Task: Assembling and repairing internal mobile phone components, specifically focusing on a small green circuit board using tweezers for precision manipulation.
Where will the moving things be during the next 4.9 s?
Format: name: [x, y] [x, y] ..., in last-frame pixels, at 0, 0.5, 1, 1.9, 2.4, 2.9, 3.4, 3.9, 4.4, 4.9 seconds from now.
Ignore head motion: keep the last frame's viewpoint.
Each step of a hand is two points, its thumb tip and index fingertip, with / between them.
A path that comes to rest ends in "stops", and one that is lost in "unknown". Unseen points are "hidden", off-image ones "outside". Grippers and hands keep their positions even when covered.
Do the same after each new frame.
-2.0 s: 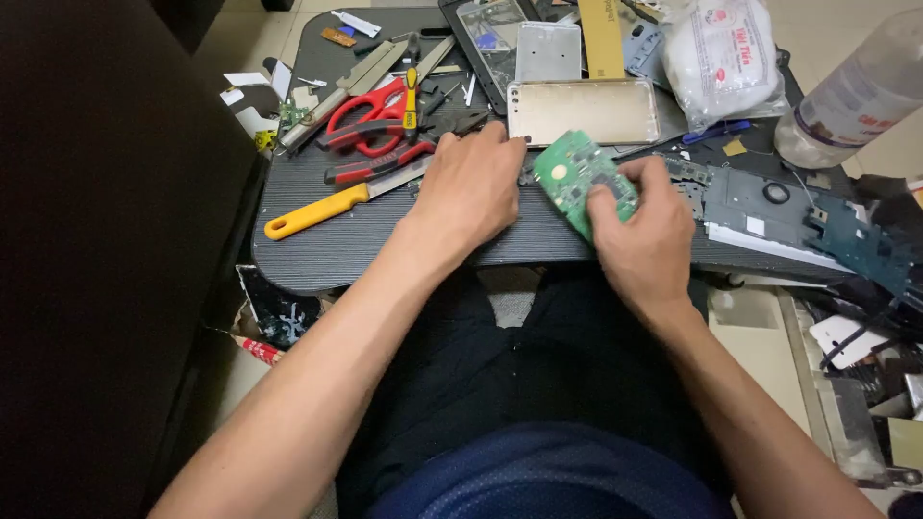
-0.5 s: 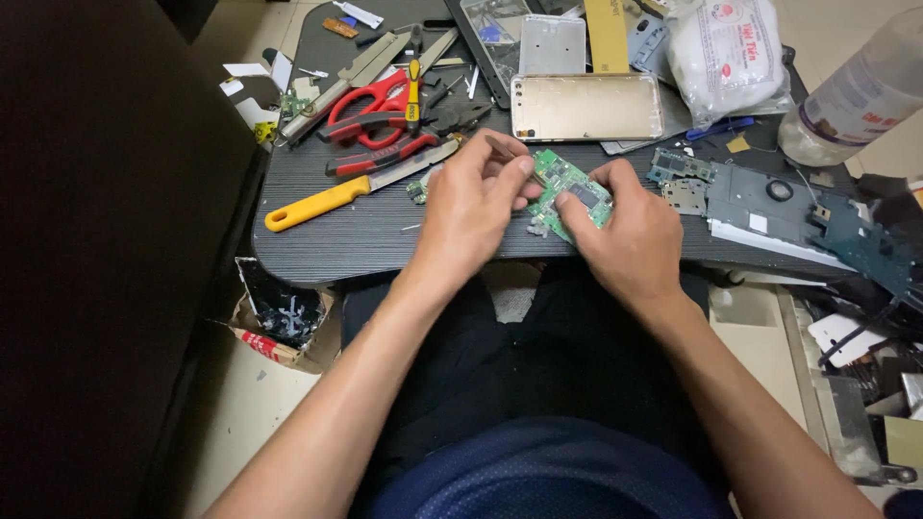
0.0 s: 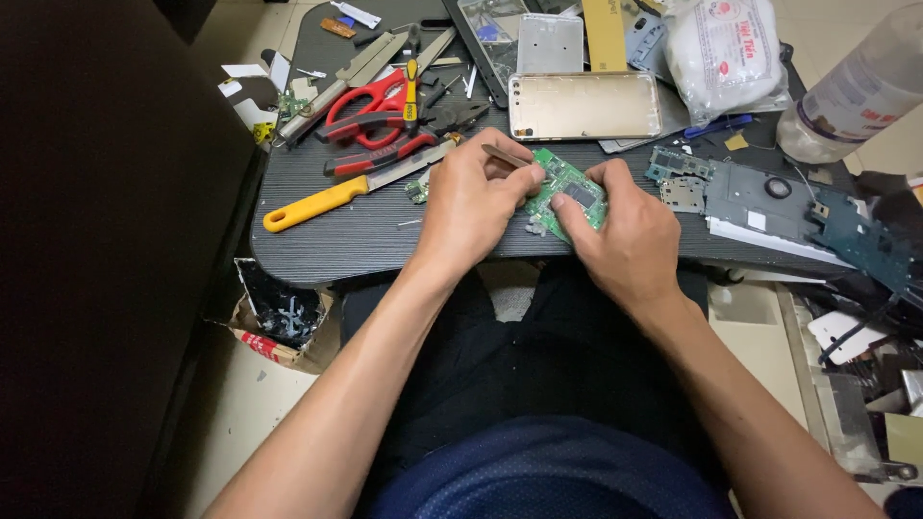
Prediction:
metal tweezers: [508, 157] [510, 158] [521, 172] [502, 164] [483, 163] [485, 169] [487, 191] [506, 224] [491, 210] [491, 208]
left hand: [537, 176]/[530, 161] [537, 176]/[534, 161] [539, 174]/[530, 170] [537, 167]/[529, 158] [519, 165]/[509, 161] [521, 175]/[511, 167] [517, 206]/[511, 191] [524, 232]/[524, 223] [526, 217]/[517, 208] [523, 217]/[512, 205]
right hand: [558, 196]/[590, 189] [559, 200]/[591, 188] [554, 197]/[588, 185] [564, 185]/[596, 176] [536, 185]/[558, 163] [585, 173]/[583, 177] [609, 166]/[608, 165] [547, 213]/[584, 179] [540, 218]/[543, 205] [537, 220]/[538, 211]

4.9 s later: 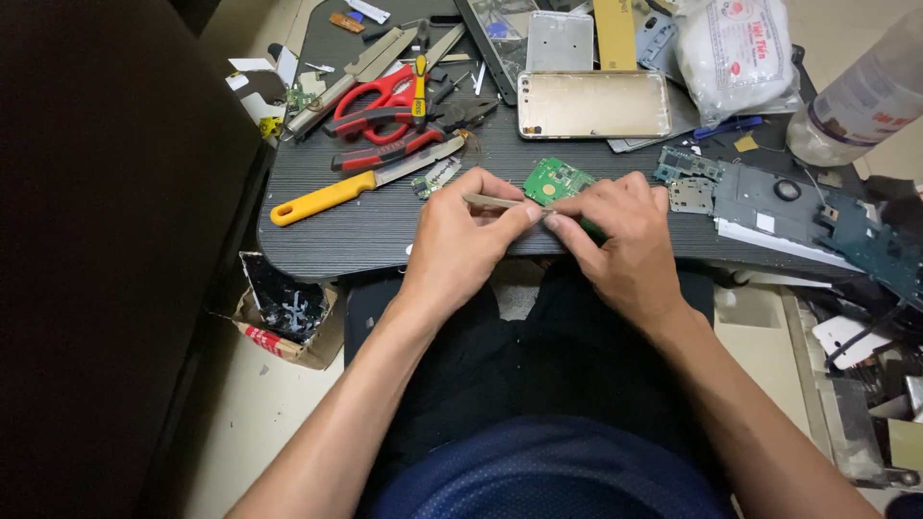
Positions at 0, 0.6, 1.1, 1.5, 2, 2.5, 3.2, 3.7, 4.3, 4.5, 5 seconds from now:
small green circuit board: [567, 190] [572, 196] [577, 210] [578, 211] [573, 210] [574, 212] [572, 211] [574, 209] [586, 212] stops
metal tweezers: [499, 203] [505, 211] [527, 205] [530, 207] [525, 207] [524, 194] [508, 183] [510, 188] [527, 205] stops
tiny silver metal component: [548, 211] hidden hidden hidden hidden hidden [547, 189] [548, 191] hidden hidden hidden
left hand: [532, 213]/[520, 201] [535, 214]/[531, 205] [547, 207]/[543, 205] [544, 208]/[539, 207] [542, 211]/[536, 210] [541, 203]/[538, 199] [532, 184]/[526, 179] [532, 191]/[525, 185] [546, 212]/[542, 207] stops
right hand: [546, 216]/[547, 208] [563, 194]/[575, 178] [557, 224]/[570, 184] [559, 222]/[566, 184] [556, 222]/[566, 184] [558, 224]/[565, 182] [560, 225]/[565, 182] [565, 224]/[570, 180] stops

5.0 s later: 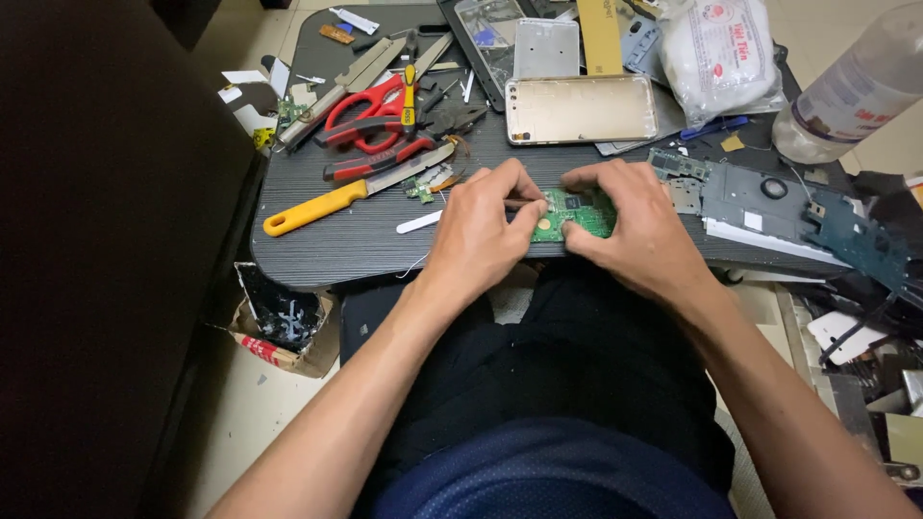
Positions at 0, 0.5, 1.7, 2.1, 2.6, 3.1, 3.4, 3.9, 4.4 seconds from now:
metal tweezers: [519, 202] [518, 204] [520, 206] [518, 205] [510, 205] [497, 191] [506, 197] [506, 198] [515, 212]
left hand: [538, 209]/[536, 206] [538, 211]/[536, 209] [539, 213]/[537, 211] [538, 214]/[538, 211] [531, 213]/[526, 208] [525, 191]/[518, 188] [535, 200]/[530, 194] [537, 205]/[531, 196] [532, 209]/[530, 208]
right hand: [555, 227]/[566, 182] [557, 226]/[566, 186] [559, 229]/[567, 187] [562, 230]/[566, 186] [562, 231]/[566, 187] [566, 216]/[577, 179] [554, 204]/[558, 193] [556, 204]/[560, 197] [562, 204]/[569, 185]

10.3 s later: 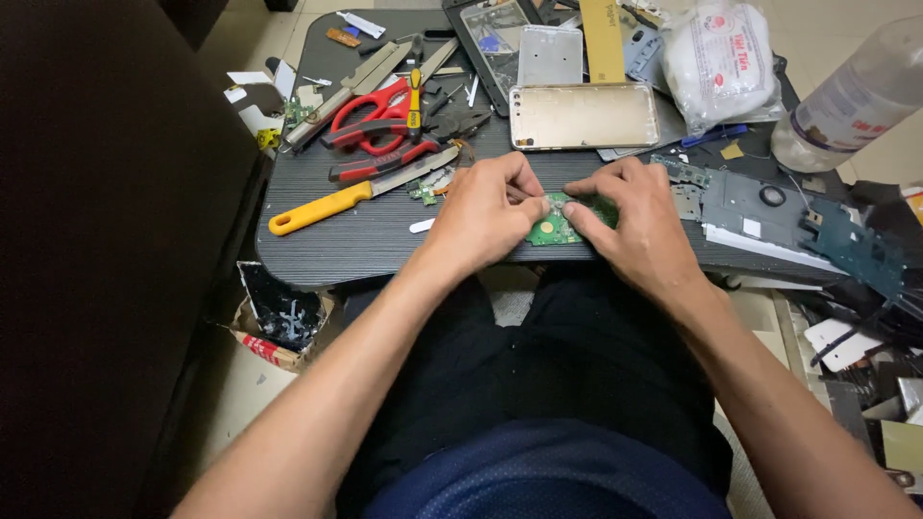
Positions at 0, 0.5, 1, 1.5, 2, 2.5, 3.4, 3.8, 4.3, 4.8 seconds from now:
metal tweezers: [518, 193] [517, 191] [503, 185] [504, 191] [506, 190] [498, 194] [501, 218] [502, 215] [514, 219] [514, 212]
tiny silver metal component: [557, 205] [556, 206] [549, 189] [547, 190] [551, 187] [541, 197] [542, 218] [552, 215] [552, 217] [557, 207]
left hand: [537, 207]/[538, 204] [538, 208]/[538, 203] [533, 188]/[529, 183] [530, 189]/[525, 185] [530, 191]/[524, 185] [522, 190]/[515, 187] [528, 230]/[522, 220] [524, 226]/[519, 214] [542, 226]/[536, 217] [540, 222]/[532, 210]
right hand: [569, 209]/[566, 191] [569, 211]/[566, 194] [571, 209]/[573, 190] [558, 204]/[564, 196] [575, 178]/[577, 186] [560, 204]/[586, 183] [533, 233]/[546, 206] [559, 222]/[561, 201] [558, 222]/[554, 209] [568, 214]/[579, 183]

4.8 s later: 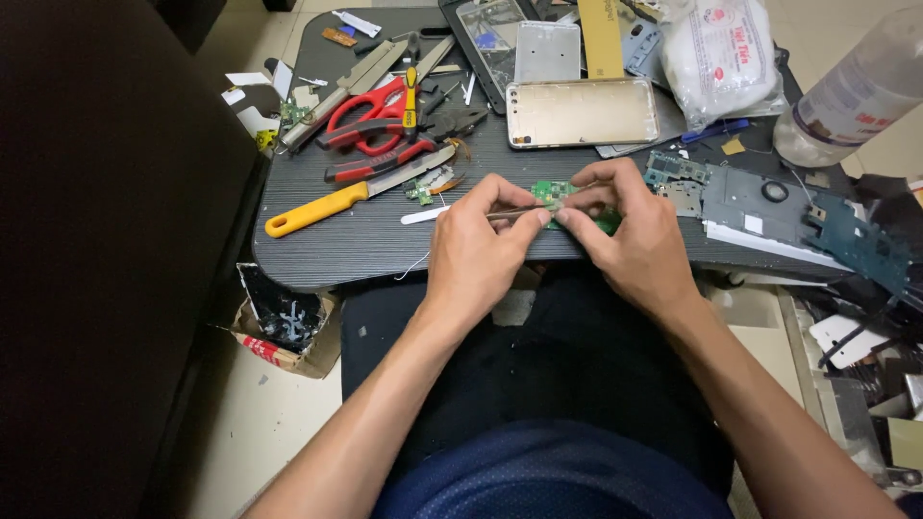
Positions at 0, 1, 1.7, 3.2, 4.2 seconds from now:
metal tweezers: [512, 213] [521, 223] [523, 220] [537, 214] [519, 206]

